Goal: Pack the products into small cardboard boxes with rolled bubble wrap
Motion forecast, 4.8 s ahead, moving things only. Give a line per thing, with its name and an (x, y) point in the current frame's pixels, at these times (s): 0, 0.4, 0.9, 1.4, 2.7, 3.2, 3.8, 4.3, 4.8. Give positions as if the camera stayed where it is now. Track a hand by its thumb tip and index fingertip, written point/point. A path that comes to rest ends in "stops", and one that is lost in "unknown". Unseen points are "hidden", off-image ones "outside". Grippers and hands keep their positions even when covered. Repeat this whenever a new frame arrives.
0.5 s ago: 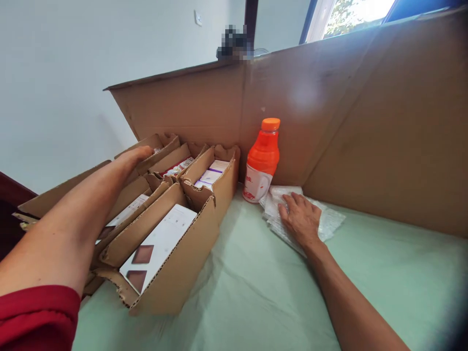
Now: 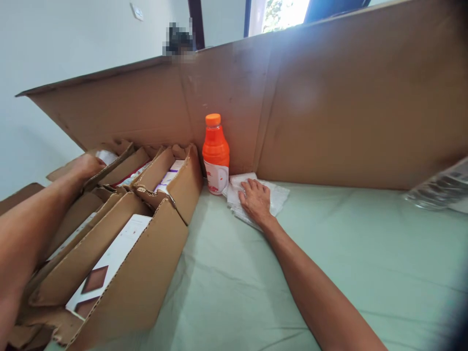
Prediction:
small cardboard box holding a white carton with brown squares: (116, 271) (116, 271) (116, 271) (116, 271) outside (272, 265) (276, 257) (269, 258) (279, 250)
folded bubble wrap piece: (107, 157) (118, 136) (275, 167) (257, 181) (276, 186) (276, 186) (283, 171) (399, 316) (399, 316)
left hand: (109, 159)/(104, 168) (102, 156)/(112, 148) (179, 342)/(218, 331) unknown
right hand: (239, 191)/(240, 184) (238, 178)/(238, 164) (274, 170)/(274, 160) (265, 175)/(259, 173) outside (340, 302)/(315, 282) (297, 180)/(293, 176) outside/(408, 324) (322, 310)/(321, 274)

